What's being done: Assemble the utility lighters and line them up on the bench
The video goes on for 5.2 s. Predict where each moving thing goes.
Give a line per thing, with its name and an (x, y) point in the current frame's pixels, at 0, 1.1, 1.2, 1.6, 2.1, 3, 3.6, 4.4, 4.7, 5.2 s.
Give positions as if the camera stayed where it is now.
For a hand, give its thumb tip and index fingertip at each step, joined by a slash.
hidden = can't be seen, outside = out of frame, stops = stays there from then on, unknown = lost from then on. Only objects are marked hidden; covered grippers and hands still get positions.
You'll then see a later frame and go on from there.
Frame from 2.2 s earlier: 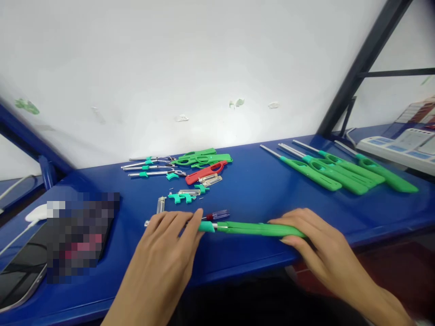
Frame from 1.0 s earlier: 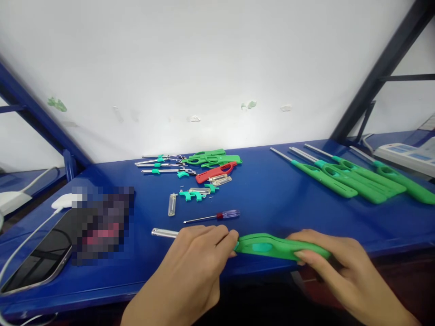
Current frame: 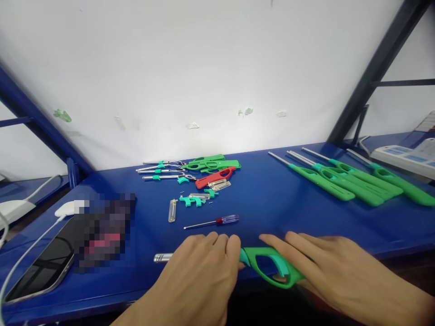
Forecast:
green utility lighter: (250, 259) (243, 256) (234, 248) (218, 246) (221, 247) (215, 247) stops
tiny screw: hidden hidden hidden hidden hidden hidden (233, 211) (254, 206) (266, 221) (270, 220)
left hand: (218, 271)/(228, 272) (222, 263)/(234, 263) (218, 257)/(233, 248) (207, 253)/(217, 242) (248, 261)/(260, 241) (240, 257)/(265, 237) (239, 258)/(264, 236) (242, 256)/(265, 235) (243, 252)/(263, 233) (262, 222)/(274, 223)
right hand: (300, 259)/(265, 242) (281, 268)/(255, 237) (283, 258)/(256, 235) (272, 252)/(241, 234) (234, 198)/(229, 201) (229, 189)/(229, 197) (235, 210)/(235, 212) (253, 203)/(256, 209) (264, 218)/(269, 225) (267, 221)/(271, 229)

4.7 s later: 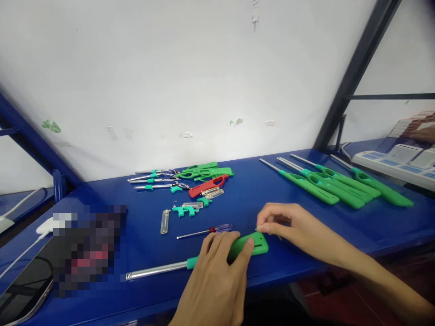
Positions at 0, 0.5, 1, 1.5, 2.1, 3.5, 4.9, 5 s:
small purple-handled screwdriver: (209, 231) (209, 231) (209, 231) (209, 231) (209, 231) (298, 199) (272, 210) (271, 212)
tiny screw: (257, 229) (260, 228) (267, 220) hidden hidden hidden hidden hidden
left hand: (235, 262)/(254, 241) (252, 231)/(262, 231) (259, 222)/(269, 231) (254, 232)/(261, 238) (259, 252)/(267, 240) (254, 252)/(262, 238) stops
right hand: (255, 226)/(260, 232) (257, 229)/(261, 237) (266, 216)/(266, 225) (266, 213)/(268, 217) (267, 211)/(265, 218) (304, 179)/(294, 183) (271, 197)/(265, 199) (270, 198)/(264, 199)

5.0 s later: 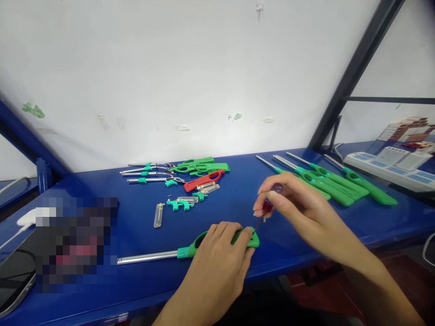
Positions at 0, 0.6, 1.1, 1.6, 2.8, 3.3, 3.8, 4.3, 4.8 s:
green utility lighter: (194, 249) (194, 249) (194, 250) (195, 249) (125, 261) (125, 261) (161, 257) (191, 253) (191, 252)
small purple-handled screwdriver: (268, 206) (265, 209) (262, 214) (264, 215) (262, 206) (263, 207) (264, 207) (270, 214) (262, 211)
right hand: (267, 193)/(260, 194) (264, 198)/(259, 199) (269, 205)/(247, 186) (267, 207)/(251, 196) (274, 195)/(258, 181) unknown

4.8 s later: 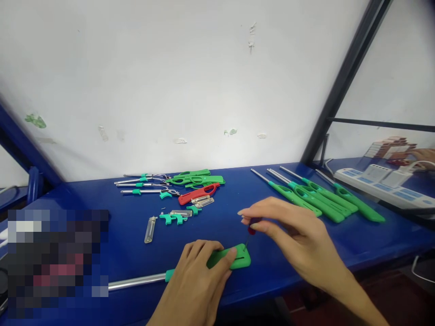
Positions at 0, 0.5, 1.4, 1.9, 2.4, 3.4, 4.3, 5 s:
small purple-handled screwdriver: (251, 230) (252, 229) (251, 228) (250, 227) (252, 226) (252, 227) (256, 227) (232, 219)
right hand: (254, 220)/(239, 212) (252, 219)/(243, 211) (249, 218)/(238, 206) (252, 219)/(239, 207) (251, 218)/(236, 202) (255, 217)/(240, 212) (254, 217)/(243, 208) (237, 219)/(236, 221)

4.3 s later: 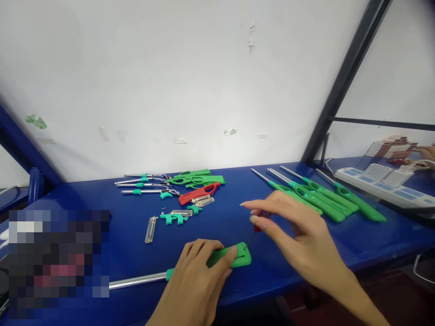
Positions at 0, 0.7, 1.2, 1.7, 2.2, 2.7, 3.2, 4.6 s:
green utility lighter: (184, 271) (198, 265) (219, 275) (306, 202) (302, 200) (322, 194) (321, 194) (316, 198)
small purple-handled screwdriver: (257, 226) (232, 219) (232, 226) stops
green lighter shell half: (203, 179) (203, 179) (203, 179) (203, 179) (203, 179) (205, 178) (205, 178) (208, 231)
right hand: (254, 216)/(244, 208) (237, 219)/(237, 221) (237, 274)/(216, 297) (279, 198)/(282, 200) (289, 194)/(291, 194) (290, 187)/(287, 191) (285, 188)/(281, 193) (225, 189)/(221, 182)

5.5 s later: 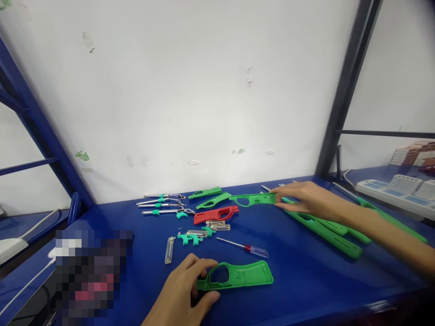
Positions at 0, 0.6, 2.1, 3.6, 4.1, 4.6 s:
green lighter shell half: (238, 275) (240, 245) stops
green lighter shell half with inner ribs: (241, 239) (264, 291) (256, 285) hidden hidden (258, 288)
metal nozzle tube with teal collar and wires: (164, 212) (164, 211) hidden (199, 290) (204, 289) (200, 289)
left hand: (214, 292)/(219, 267) (184, 220)/(187, 219) unknown

